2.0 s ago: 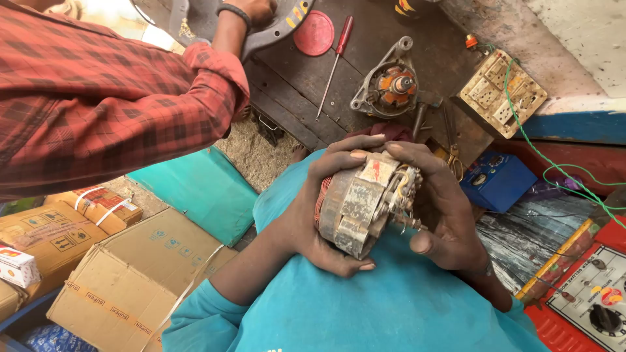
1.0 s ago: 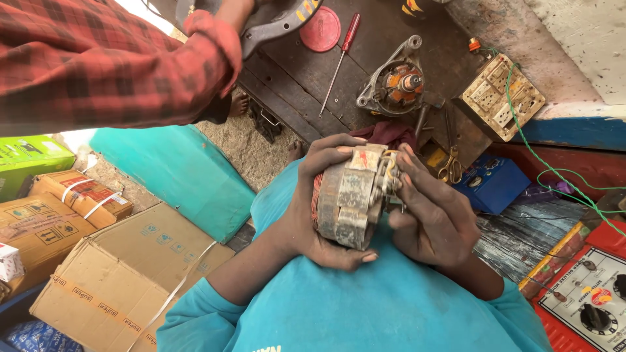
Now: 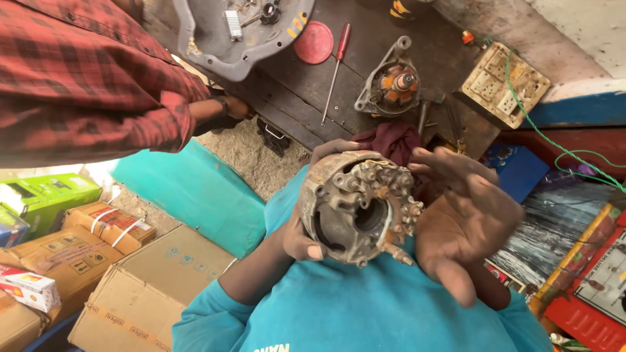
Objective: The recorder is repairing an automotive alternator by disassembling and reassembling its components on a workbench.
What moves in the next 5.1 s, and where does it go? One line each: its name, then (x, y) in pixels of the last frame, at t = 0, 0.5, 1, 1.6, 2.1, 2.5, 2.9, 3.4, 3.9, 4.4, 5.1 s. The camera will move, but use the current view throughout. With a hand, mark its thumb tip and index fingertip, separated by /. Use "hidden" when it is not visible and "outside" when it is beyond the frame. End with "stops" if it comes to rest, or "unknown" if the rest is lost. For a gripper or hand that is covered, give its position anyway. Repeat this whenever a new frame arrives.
alternator rear housing with stator and rectifier: (360, 207) (365, 206) (362, 215) (403, 268) (415, 267) (407, 253) (398, 209) (383, 202) (378, 213) (392, 237) (407, 242)
left hand: (322, 250)/(353, 139) (326, 244)/(354, 135) (317, 256)/(338, 126) (330, 293)/(380, 233) (338, 276)/(387, 178) (349, 299)/(398, 157) (344, 237)/(381, 135) (318, 176)/(378, 141) (315, 183)/(395, 146) (339, 221)/(405, 171) (344, 296)/(426, 205)
right hand: (472, 302)/(488, 177) (371, 250)/(415, 142) (363, 243)/(372, 148) (413, 241)/(433, 198) (457, 227)/(459, 208) (410, 230)/(427, 179) (414, 200)/(403, 158) (383, 234)/(413, 140) (385, 229)/(403, 162) (416, 235)/(434, 194) (455, 202)/(467, 149)

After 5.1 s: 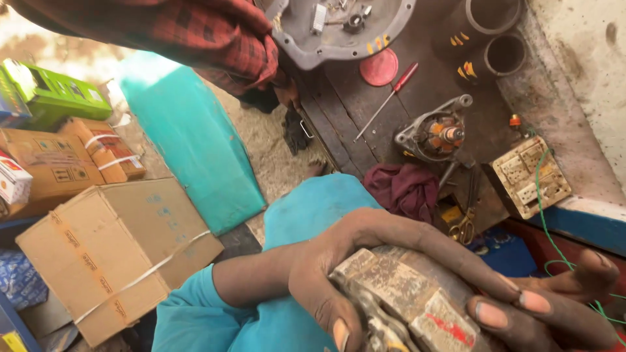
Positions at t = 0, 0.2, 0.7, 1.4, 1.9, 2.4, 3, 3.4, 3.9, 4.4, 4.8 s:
alternator rear housing with stator and rectifier: (411, 305) (410, 295) (415, 295) (403, 232) (439, 223) (451, 238) (447, 234) (431, 244) (426, 243) (420, 215) (433, 213)
left hand: (337, 338)/(448, 280) (347, 297)/(448, 261) (356, 333)/(480, 285) (368, 198)/(434, 176) (417, 218)/(445, 168) (425, 273)/(466, 186) (439, 280)/(453, 184) (396, 298)/(457, 198) (393, 294)/(443, 195) (407, 197)/(416, 179) (419, 195)/(432, 169)
right hand: (471, 287)/(511, 244) (419, 185)/(439, 162) (391, 233)/(433, 184) (399, 244)/(467, 183) (423, 275)/(465, 180) (469, 271)/(453, 196) (479, 255)/(439, 199) (456, 265)/(423, 202) (450, 263)/(421, 203) (406, 230)/(437, 192) (419, 230)/(456, 184)

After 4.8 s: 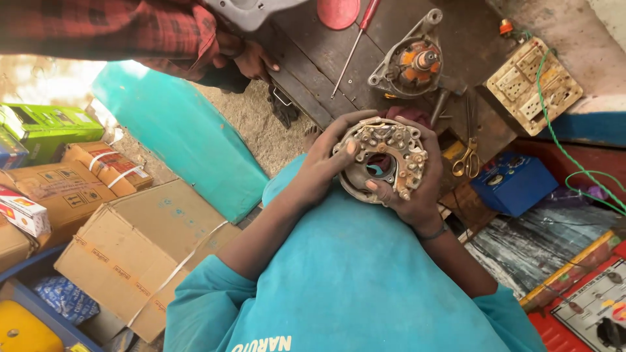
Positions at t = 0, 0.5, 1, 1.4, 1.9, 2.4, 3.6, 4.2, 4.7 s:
alternator rear housing with stator and rectifier: (381, 160) (379, 157) (404, 162) (409, 161) (397, 155) (385, 147) (394, 154) (405, 167) (415, 160)
left hand: (354, 146)/(371, 114) (352, 129)/(378, 118) (388, 134)/(412, 120) (395, 129)/(418, 123) (379, 128)/(404, 114) (370, 110)/(399, 104) (385, 118)/(410, 107) (399, 137)/(405, 133) (387, 120)/(404, 120)
right hand: (370, 182)/(401, 122) (364, 176)/(402, 116) (382, 179)/(436, 135) (388, 175)/(436, 138) (376, 175)/(431, 127) (366, 184)/(421, 113) (393, 212)/(434, 129) (457, 173)/(431, 149) (465, 174)/(440, 150)

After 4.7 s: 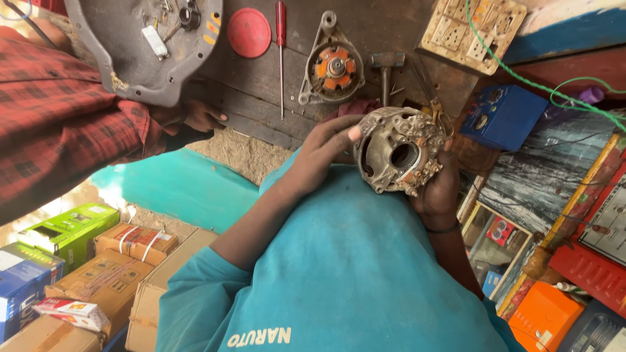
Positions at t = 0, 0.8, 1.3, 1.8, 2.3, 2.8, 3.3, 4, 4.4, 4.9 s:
alternator rear housing with stator and rectifier: (399, 151) (356, 149) (358, 151) (376, 143) (375, 106) (360, 70) (356, 54) (350, 58) stops
left hand: (356, 131)/(373, 119) (325, 140)/(335, 110) (331, 156)/(333, 117) (350, 154)/(347, 112) (359, 133)/(339, 87) (345, 97)/(325, 67) (339, 81)/(321, 52) (331, 78)/(319, 58) (329, 78)/(319, 56) (328, 67)/(319, 56)
right hand: (451, 142)/(419, 128) (406, 151)/(377, 118) (374, 158)/(370, 130) (393, 146)/(395, 124) (388, 107)/(392, 80) (369, 66)/(371, 39) (363, 50)/(367, 28) (357, 54)/(363, 37) (359, 62)/(365, 44) (354, 61)/(367, 29)

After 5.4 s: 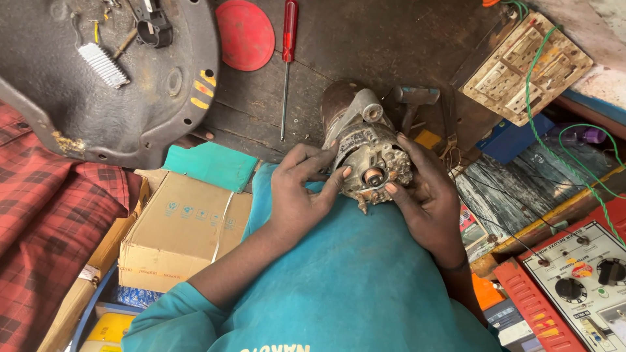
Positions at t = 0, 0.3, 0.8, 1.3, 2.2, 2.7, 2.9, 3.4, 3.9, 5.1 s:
alternator rear housing with stator and rectifier: (374, 166) (373, 167) (378, 171) (376, 173) (424, 229) (397, 186) (400, 187) (399, 184) (398, 192) (396, 193)
alternator front housing with orange rotor: (360, 121) (360, 121) (360, 121) (360, 121) (360, 121) (378, 125) (374, 115) (376, 104) (373, 103) (367, 94)
left hand: (347, 169)/(340, 142) (348, 169)/(339, 145) (352, 170)/(338, 147) (348, 174)/(337, 146) (374, 242)/(378, 214) (372, 219)/(390, 215) (372, 220)/(373, 208) (373, 215)/(383, 205) (372, 221)/(384, 211) (372, 222)/(387, 216)
right hand: (386, 184)/(401, 136) (385, 184)/(403, 135) (385, 186)/(408, 134) (388, 187)/(416, 134) (443, 245)/(453, 213) (406, 196)/(419, 182) (410, 198)/(418, 184) (406, 195)/(419, 182) (406, 203)/(418, 187) (404, 206)/(416, 187)

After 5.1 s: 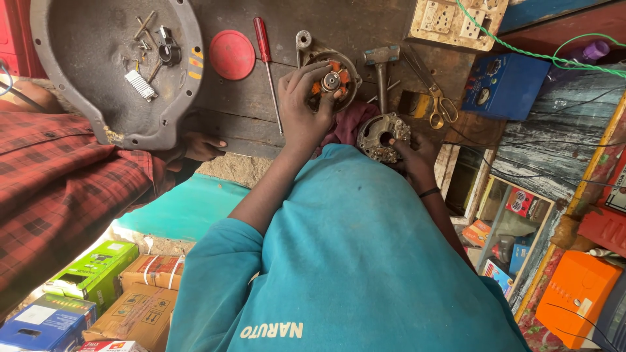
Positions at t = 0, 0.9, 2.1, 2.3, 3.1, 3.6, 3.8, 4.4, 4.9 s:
alternator rear housing with stator and rectifier: (384, 138) (399, 131) (330, 79) (326, 80) stops
alternator front housing with orange rotor: (330, 80) (326, 93) stops
left hand: (331, 92)/(329, 68) (304, 106)/(300, 96) (313, 96)/(302, 108) (312, 95)/(300, 111) (311, 95)/(301, 112) (311, 91)/(301, 116) (312, 93)/(302, 117) (311, 95)/(304, 117) (313, 96)/(309, 118)
right hand: (393, 141)/(400, 130) (408, 135)/(419, 113) (339, 80)/(346, 51) (337, 80)/(342, 53) (334, 70)/(339, 54) stops

